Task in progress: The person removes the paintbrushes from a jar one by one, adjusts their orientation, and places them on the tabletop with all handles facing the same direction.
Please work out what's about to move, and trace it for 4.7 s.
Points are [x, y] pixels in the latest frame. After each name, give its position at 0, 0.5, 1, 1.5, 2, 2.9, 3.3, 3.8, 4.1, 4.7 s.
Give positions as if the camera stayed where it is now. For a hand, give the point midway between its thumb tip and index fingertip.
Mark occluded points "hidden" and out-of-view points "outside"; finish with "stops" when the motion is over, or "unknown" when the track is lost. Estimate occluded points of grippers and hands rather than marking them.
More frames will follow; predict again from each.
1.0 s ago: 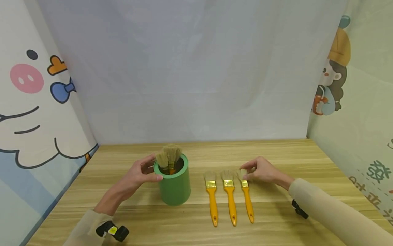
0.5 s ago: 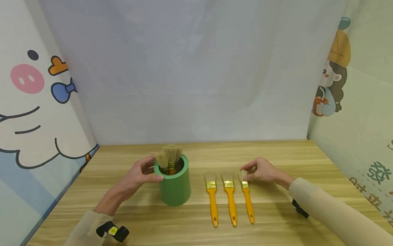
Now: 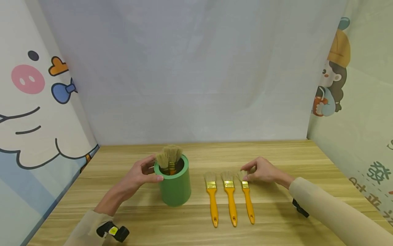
right hand: [236, 172] [236, 172] [235, 168] [229, 170] [218, 173] [181, 163] [172, 163] [166, 161] [164, 161] [160, 162]

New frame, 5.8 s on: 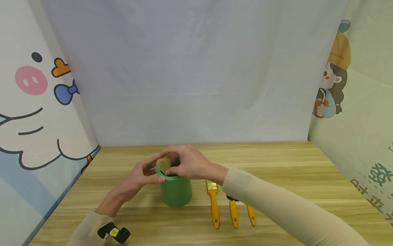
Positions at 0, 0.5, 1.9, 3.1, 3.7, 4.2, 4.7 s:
narrow yellow-handled paintbrush: [165, 168] [168, 168] [179, 142] [208, 170] [226, 180] [241, 184] [254, 187]
right hand: [162, 163] [162, 158] [172, 122] [201, 147] [218, 154] [232, 158] [243, 161]

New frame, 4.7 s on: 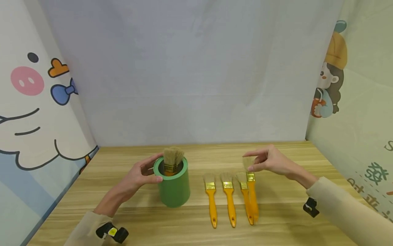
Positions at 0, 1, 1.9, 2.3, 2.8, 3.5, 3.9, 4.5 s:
narrow yellow-handled paintbrush: [252, 187] [266, 195] [264, 196] [265, 197] [265, 200] stops
right hand: [240, 161] [252, 167] [251, 171] stops

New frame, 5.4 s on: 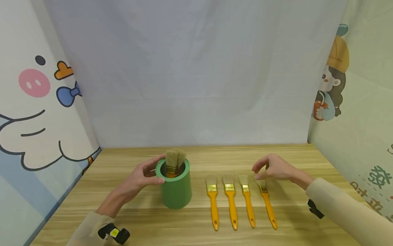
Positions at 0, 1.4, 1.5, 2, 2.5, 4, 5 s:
right hand: [248, 171] [204, 170] [202, 170] [186, 164] [178, 162] [165, 159] [166, 159]

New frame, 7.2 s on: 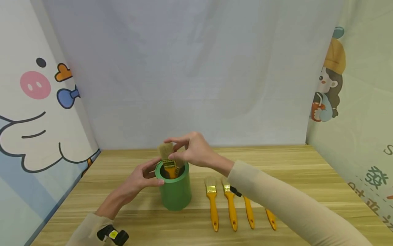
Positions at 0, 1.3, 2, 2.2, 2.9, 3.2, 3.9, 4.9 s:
wide yellow-handled paintbrush: [170, 168] [174, 154] [176, 147] [178, 148] [193, 166] [201, 172] [212, 183] [234, 190]
right hand: [166, 149] [171, 129] [174, 122] [175, 124] [190, 140] [197, 146] [207, 156] [228, 160]

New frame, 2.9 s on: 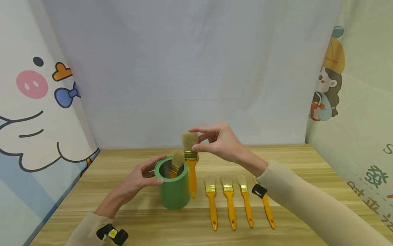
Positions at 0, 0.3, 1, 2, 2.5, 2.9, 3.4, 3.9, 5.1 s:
wide yellow-handled paintbrush: [192, 165] [199, 172] [211, 183] [233, 190] [249, 192] [264, 194] [279, 198] stops
right hand: [188, 140] [196, 146] [206, 155] [227, 160] [241, 161] [253, 162] [266, 166] [270, 168] [266, 173]

